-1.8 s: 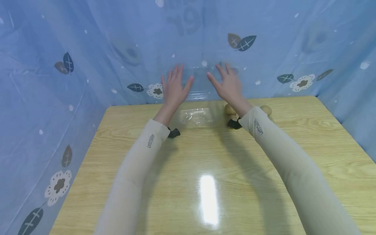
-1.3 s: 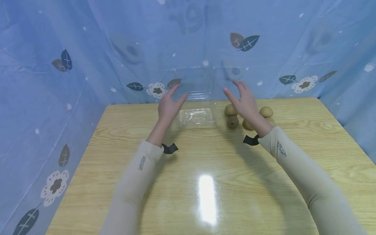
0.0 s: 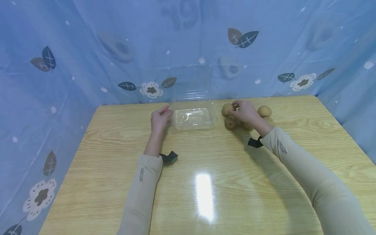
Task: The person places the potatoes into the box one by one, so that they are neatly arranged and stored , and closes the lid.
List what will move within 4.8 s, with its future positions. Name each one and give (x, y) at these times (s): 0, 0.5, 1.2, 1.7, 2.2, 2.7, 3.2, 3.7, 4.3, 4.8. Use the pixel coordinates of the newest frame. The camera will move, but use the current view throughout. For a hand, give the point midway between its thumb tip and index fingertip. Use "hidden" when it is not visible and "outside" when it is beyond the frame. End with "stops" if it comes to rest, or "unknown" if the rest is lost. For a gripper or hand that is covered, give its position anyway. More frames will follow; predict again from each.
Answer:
round brown potato: (228, 110) (227, 109) (225, 106) (209, 97) (182, 108) stops
right hand: (232, 108) (227, 107) (225, 104) (208, 96) (181, 108) (179, 109) (184, 105) (218, 101) (242, 109) (242, 110)

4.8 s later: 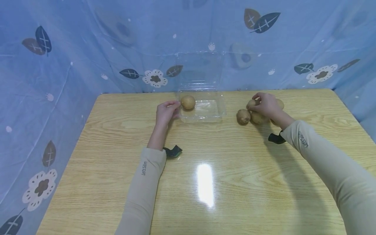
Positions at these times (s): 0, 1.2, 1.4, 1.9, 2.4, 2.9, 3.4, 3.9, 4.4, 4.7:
small brown potato: (253, 105) (208, 95) (204, 96) (200, 102) stops
right hand: (253, 103) (208, 94) (203, 97) (199, 102) (199, 101) (205, 96) (220, 95) (253, 100) (274, 102) (276, 102)

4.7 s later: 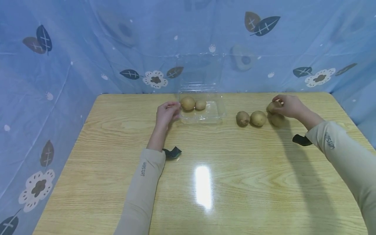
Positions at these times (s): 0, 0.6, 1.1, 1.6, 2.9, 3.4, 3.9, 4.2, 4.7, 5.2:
oval brown potato: (274, 108) (274, 107) (259, 96) (221, 97) (208, 103) stops
right hand: (275, 104) (274, 104) (257, 96) (217, 98) (208, 102) (212, 96) (232, 98) (242, 103) (240, 112) (240, 119)

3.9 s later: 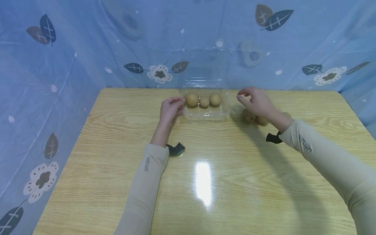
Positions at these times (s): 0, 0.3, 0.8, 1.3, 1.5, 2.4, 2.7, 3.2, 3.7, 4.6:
darker brown potato: (248, 116) (248, 116) (248, 116) (249, 115) (248, 115) (248, 112) (244, 106) (216, 104) (198, 104) (191, 106)
right hand: (239, 95) (248, 100) (246, 110) (246, 117) (247, 117) (246, 115) (242, 107) (214, 105) (196, 105) (190, 104)

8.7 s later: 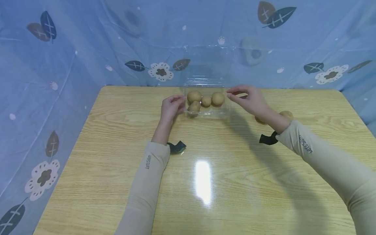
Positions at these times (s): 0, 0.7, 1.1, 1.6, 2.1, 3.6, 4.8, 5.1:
large tan potato: (261, 119) (261, 119) (264, 116) (263, 115) (261, 114) (208, 105) stops
right hand: (229, 93) (264, 103) (265, 111) (262, 113) (259, 111) (205, 105) (215, 102) (230, 108)

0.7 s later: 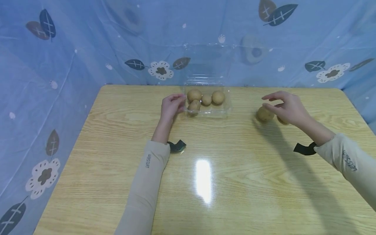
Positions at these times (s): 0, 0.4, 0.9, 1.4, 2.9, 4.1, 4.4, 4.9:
large tan potato: (264, 114) (265, 115) (264, 114) (262, 113) (208, 104) stops
right hand: (265, 102) (266, 110) (262, 111) (260, 110) (206, 104) (215, 101) (230, 107) (268, 124)

